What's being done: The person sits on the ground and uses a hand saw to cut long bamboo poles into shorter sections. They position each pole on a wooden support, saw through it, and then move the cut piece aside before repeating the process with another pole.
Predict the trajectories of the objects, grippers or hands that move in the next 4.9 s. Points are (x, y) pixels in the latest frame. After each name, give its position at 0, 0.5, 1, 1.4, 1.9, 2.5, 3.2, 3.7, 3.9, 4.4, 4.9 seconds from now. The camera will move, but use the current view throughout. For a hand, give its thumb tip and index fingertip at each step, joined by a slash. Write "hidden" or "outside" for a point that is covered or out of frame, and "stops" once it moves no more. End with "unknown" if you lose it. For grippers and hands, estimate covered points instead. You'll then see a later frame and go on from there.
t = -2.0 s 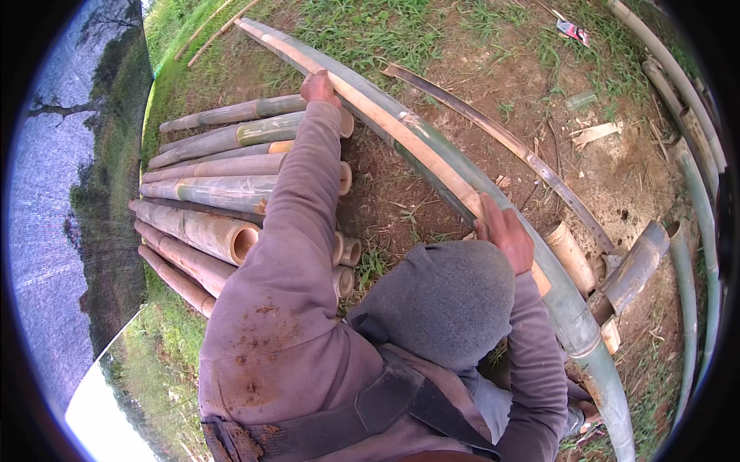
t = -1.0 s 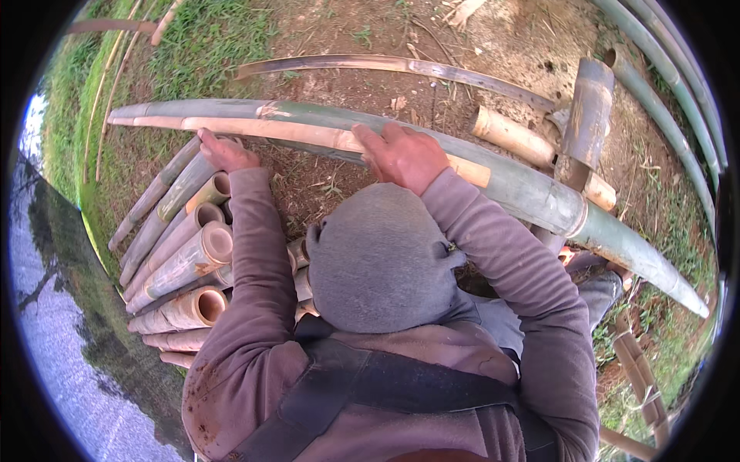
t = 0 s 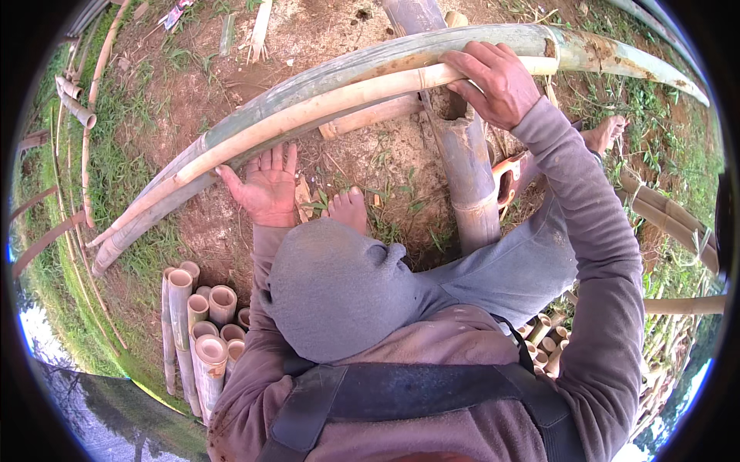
long green bamboo pole: (376, 60) (265, 123) (275, 153) (284, 153) (289, 156) (289, 161) (373, 128) (396, 108) (402, 100) (397, 96) (393, 91)
pale bamboo measuring strip: (306, 112) (194, 201) (174, 254) (188, 257) (191, 261) (199, 253) (275, 223) (406, 240) (353, 203) (350, 205) (361, 208)
hand saw with orange handle: (520, 171) (520, 171) (520, 171) (520, 171) (520, 171) (520, 171) (520, 171) (520, 171) (528, 159) (552, 188) (482, 168)
left hand: (215, 170)/(260, 145) (182, 220)/(201, 186) (211, 210)/(212, 206) (217, 208)/(217, 198) (218, 213)/(219, 197) (217, 217)/(220, 201) (250, 222)/(223, 208) (294, 191)/(301, 167) (295, 187)/(300, 164) (290, 185)/(294, 161) (286, 182)/(291, 157)
right hand: (455, 86)/(442, 55) (425, 125)/(404, 94) (351, 156)/(320, 134) (362, 172)/(332, 151) (364, 184)/(336, 163) (377, 181)/(348, 159) (367, 179)/(340, 161) (429, 153)/(444, 130) (505, 165)/(504, 174) (530, 192)/(523, 188) (486, 234)/(484, 238)

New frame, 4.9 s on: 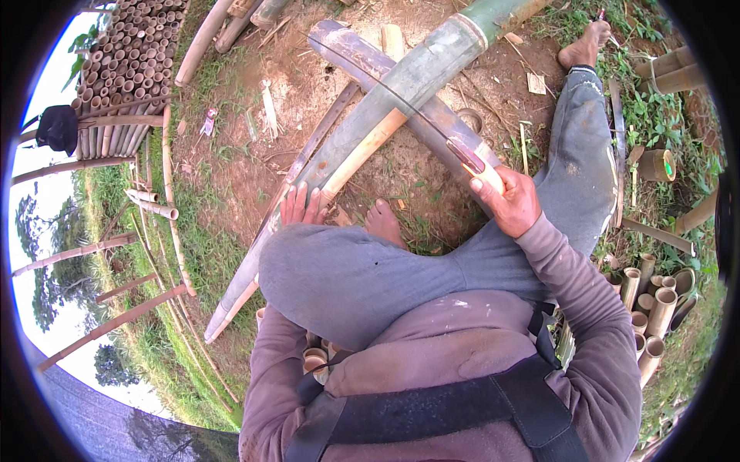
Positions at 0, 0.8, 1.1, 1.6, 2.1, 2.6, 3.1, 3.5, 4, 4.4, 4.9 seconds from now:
long green bamboo pole: (370, 112) (368, 116) (365, 115) (363, 112) (362, 108) (356, 111) (362, 121) (370, 126) (357, 113) (355, 118) (343, 104)
pale bamboo measuring strip: (326, 194) (326, 193) (322, 192) (319, 188) (316, 182) (318, 191) (364, 216) stops
hand saw with orange handle: (434, 127) (441, 141) (431, 135) (433, 136) (412, 121) (418, 122) (426, 124) (459, 113) (424, 127) (442, 112) (408, 108)
left hand: (322, 212)/(315, 191) (323, 214)/(316, 192) (321, 209)/(314, 188) (321, 205)/(313, 184) (315, 200)/(308, 180) (318, 207)/(311, 185) (345, 180)/(317, 139) (352, 179)/(323, 139) (339, 169)/(315, 124) (345, 168)/(307, 137) (329, 152)/(292, 117)
right hand: (472, 182)/(485, 189) (476, 191)/(489, 200) (474, 190)/(489, 200) (478, 195)/(492, 206) (452, 173)/(470, 184) (460, 175)/(476, 188) (476, 191)/(479, 195) (476, 203)/(488, 179) (478, 199)/(493, 160) (494, 189)/(515, 150) (470, 178)/(479, 139)

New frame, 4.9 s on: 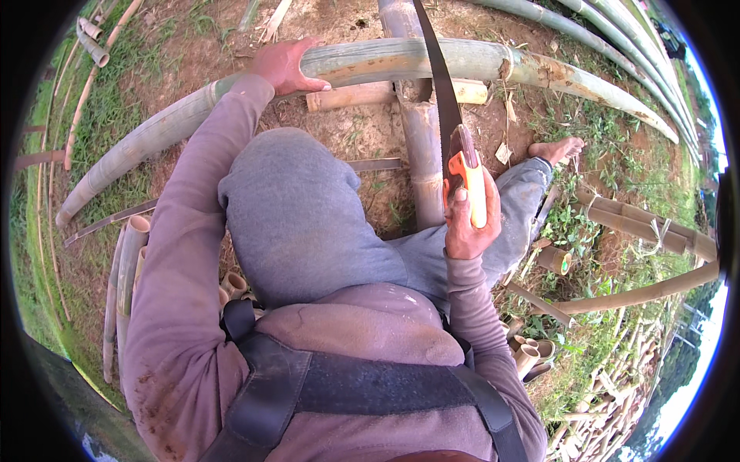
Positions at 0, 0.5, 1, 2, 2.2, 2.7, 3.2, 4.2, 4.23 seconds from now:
long green bamboo pole: (370, 60) (376, 46) (383, 64) (375, 41) (378, 38) (379, 36) (410, 39) stops
hand saw with orange handle: (449, 110) (488, 119) (494, 144) (516, 115) (516, 115) (489, 147) (493, 150) (487, 147) (487, 148)
left hand: (323, 88)/(315, 34) (313, 74)/(317, 29) (315, 99)/(315, 50) (306, 73)/(315, 28) (324, 60)/(335, 5) (373, 60)/(353, 25) (380, 56)/(364, 19) (371, 46)/(354, 20) (371, 46)/(355, 20)
right hand: (460, 190)/(481, 168) (495, 190)/(512, 176) (460, 166)/(486, 161) (520, 49)/(497, 35) (517, 44)/(491, 36) (460, 160)/(477, 175) (447, 173)/(461, 177) (441, 164)/(455, 173) (441, 164)/(455, 173)

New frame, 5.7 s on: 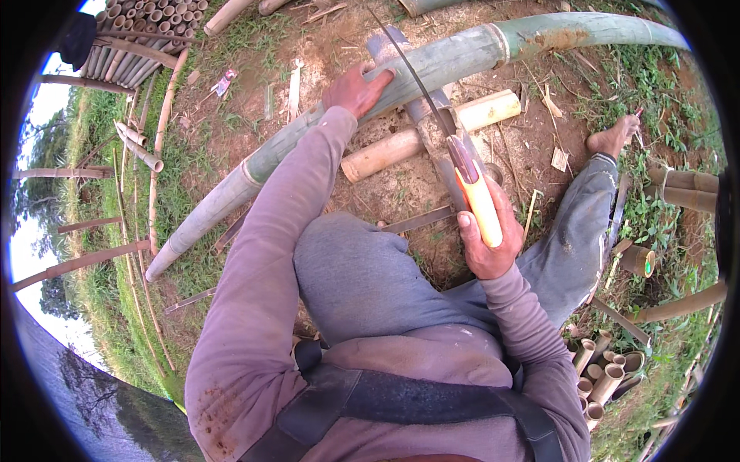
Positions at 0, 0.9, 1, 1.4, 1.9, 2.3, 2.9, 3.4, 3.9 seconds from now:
long green bamboo pole: (399, 81) (400, 78) (400, 76) (398, 84) (377, 86) (377, 86) (372, 91) (370, 87) (362, 95)
hand saw with orange handle: (442, 125) (422, 119) (410, 94) (440, 156) (401, 95) (406, 103) (418, 134) (455, 185) (459, 191)
left hand: (393, 74)/(365, 72) (398, 75)/(369, 71) (400, 71)/(369, 66) (401, 76)/(371, 70) (325, 137)/(299, 88) (312, 157)/(288, 122) (314, 153)/(292, 116) (309, 156)/(290, 119) (308, 158)/(286, 119)
right hand: (459, 212)/(484, 178) (460, 185)/(474, 156) (449, 158)/(463, 127) (476, 224)/(490, 193) (440, 146)/(453, 117) (446, 146)/(458, 119) (467, 189)/(480, 162) (480, 243)/(496, 213) (482, 256)/(498, 226)

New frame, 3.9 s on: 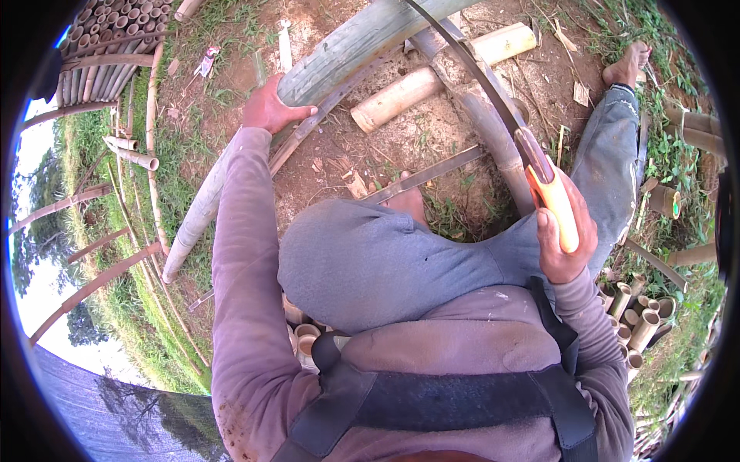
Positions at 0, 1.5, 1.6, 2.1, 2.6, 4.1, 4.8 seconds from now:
long green bamboo pole: (364, 38) (370, 31) (372, 28) stops
hand saw with orange handle: (509, 118) outside (434, 4) outside outside (462, 50) (440, 21)
left hand: (314, 112)/(282, 77) (337, 92)/(300, 52) (335, 92)/(301, 52) (338, 88)/(303, 49) (335, 90)/(304, 51) (326, 90)/(299, 52) (334, 91)/(304, 52)
right hand: (535, 195)/(550, 159) (454, 21)/(472, 16) (476, 58)/(493, 52) (424, 3)/(449, 4) (455, 40)/(472, 33) (495, 126)/(510, 114) (473, 76)/(494, 50)

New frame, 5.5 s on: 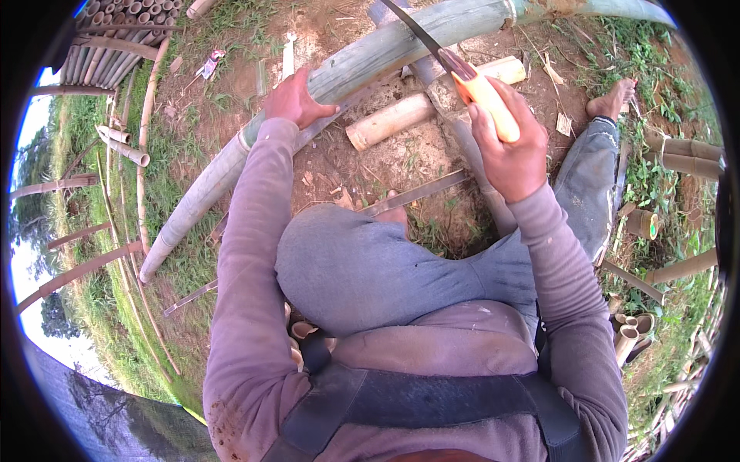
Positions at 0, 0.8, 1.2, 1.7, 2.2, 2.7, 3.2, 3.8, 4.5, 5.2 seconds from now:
long green bamboo pole: (376, 53) (377, 48) (375, 48) (379, 42) (376, 42) (367, 47) (361, 52) (362, 52) (366, 49) (359, 52)
hand saw with orange handle: (442, 57) (433, 44) (422, 24) (436, 45) (442, 50) (435, 36) (449, 66) (448, 69) (426, 30) (422, 39)
left hand: (332, 110)/(304, 70) (326, 112)/(305, 72) (328, 103)/(312, 68) (323, 103)/(310, 70) (323, 102)/(307, 70) (322, 104)/(301, 63) (321, 104)/(299, 67) (322, 102)/(301, 63) (325, 98)/(304, 57) (318, 101)/(301, 62)
right hand: (471, 107)/(488, 76) (462, 104)/(477, 77) (445, 69)/(458, 45) (463, 111)/(480, 81) (467, 116)/(486, 88) (450, 89)/(467, 65) (478, 128)/(492, 113) (475, 124)/(488, 112) (418, 35)/(434, 31) (440, 86)/(456, 77)

